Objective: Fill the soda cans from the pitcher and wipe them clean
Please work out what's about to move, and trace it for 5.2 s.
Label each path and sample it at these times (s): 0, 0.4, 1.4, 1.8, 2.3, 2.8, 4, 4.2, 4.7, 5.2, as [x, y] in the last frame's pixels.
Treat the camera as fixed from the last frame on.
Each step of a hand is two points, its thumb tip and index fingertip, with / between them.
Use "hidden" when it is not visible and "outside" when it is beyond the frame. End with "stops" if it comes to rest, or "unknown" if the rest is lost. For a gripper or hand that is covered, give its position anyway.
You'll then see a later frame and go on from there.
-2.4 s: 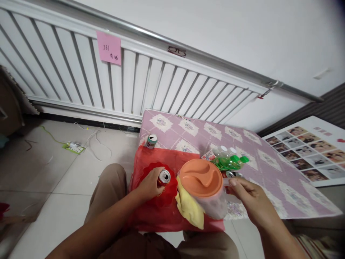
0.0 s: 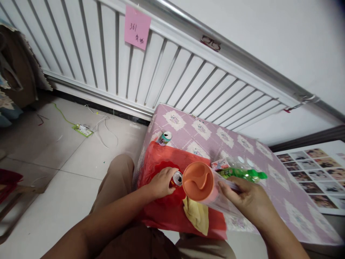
clear pitcher with orange lid: [210, 189] [210, 189] [214, 193] stops
right hand: [218, 183]/[224, 190] [218, 183]/[223, 189] [222, 185]/[231, 194] [224, 185]/[231, 192] [224, 184]/[234, 195] [224, 184]/[235, 194] [224, 183]/[233, 193] [223, 184]/[233, 193] [223, 183]/[231, 191] unknown

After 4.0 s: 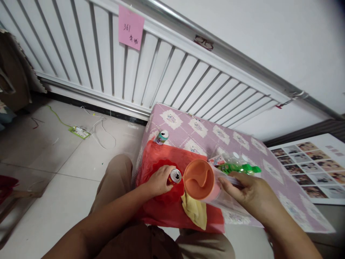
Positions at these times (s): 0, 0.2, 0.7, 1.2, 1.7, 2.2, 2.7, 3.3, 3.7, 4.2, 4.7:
clear pitcher with orange lid: [211, 186] [211, 186] [211, 185] [210, 185] [209, 186] [221, 163] [209, 155] [208, 158] stops
yellow cloth: [195, 211] [195, 211] [195, 211] [195, 211] [195, 211] [195, 211] [195, 211] [195, 211] [197, 199] [218, 211] [191, 182]

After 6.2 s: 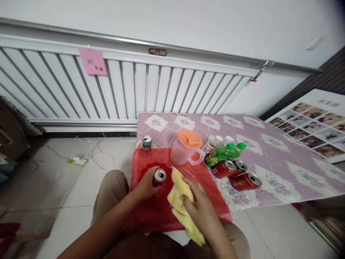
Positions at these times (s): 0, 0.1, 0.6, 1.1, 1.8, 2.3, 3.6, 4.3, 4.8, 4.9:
yellow cloth: [183, 203] [179, 200] [164, 203] [167, 194] [164, 194] [174, 203] [174, 206] [176, 206] [176, 203] [174, 202]
left hand: [160, 186]/[160, 169] [160, 186]/[160, 169] [161, 183]/[157, 167] [160, 186]/[159, 168] [159, 187]/[160, 170] [159, 185]/[158, 168] [164, 182]/[157, 159] [163, 183]/[156, 160] stops
right hand: [187, 196]/[180, 180] [183, 193]/[177, 177] [171, 206]/[161, 189] [172, 195]/[166, 180] [170, 197]/[162, 182] [180, 198]/[172, 181] [176, 190]/[175, 178] [176, 188]/[173, 177] [176, 188]/[176, 177] [173, 191]/[174, 178]

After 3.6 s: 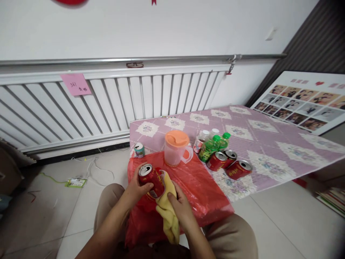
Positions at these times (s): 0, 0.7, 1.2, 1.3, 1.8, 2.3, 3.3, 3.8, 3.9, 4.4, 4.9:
red soda can: [151, 181] [150, 180] [152, 180] [150, 182] [152, 187] [152, 183] [155, 192] [149, 176] [147, 178] [150, 181] [163, 186]
yellow cloth: [168, 206] [167, 206] [169, 203] [167, 203] [172, 206] [169, 208] [177, 204] [176, 211] [175, 213] [185, 190] [196, 199]
left hand: [153, 184]/[146, 163] [151, 186]/[145, 165] [154, 184]/[148, 165] [156, 186]/[148, 166] [157, 198]/[153, 173] [157, 192]/[149, 168] [153, 206]/[155, 176] [151, 181]/[144, 164] [149, 180]/[142, 164] [151, 183]/[145, 168] [167, 193]/[158, 173]

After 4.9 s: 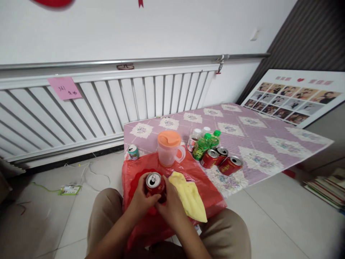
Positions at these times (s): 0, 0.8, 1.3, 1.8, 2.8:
red soda can: [155, 187] [176, 191] [212, 189] [227, 181] [226, 172]
left hand: [159, 193]/[151, 174] [177, 200]/[170, 179] [191, 202]/[185, 184] [180, 209]/[177, 197] [186, 214]/[183, 205]
right hand: [156, 199]/[160, 176] [178, 209]/[183, 182] [199, 195]/[208, 183] [216, 184]/[226, 179] [215, 174]/[225, 172]

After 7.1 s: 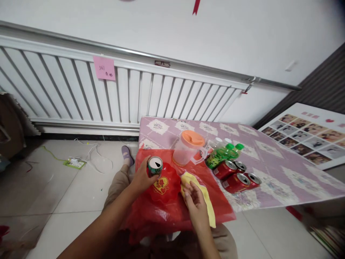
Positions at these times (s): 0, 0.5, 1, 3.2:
clear pitcher with orange lid: [189, 148] [189, 148] [189, 148] [191, 176]
green soda can: [155, 168] [162, 179] [162, 178] [161, 175]
left hand: [157, 174]/[152, 155] [161, 185]/[160, 169] [161, 185]/[161, 168] [163, 183]/[159, 169]
right hand: [186, 190]/[188, 182] [199, 179]/[201, 174] [209, 151]/[202, 153] [195, 157]/[206, 168]

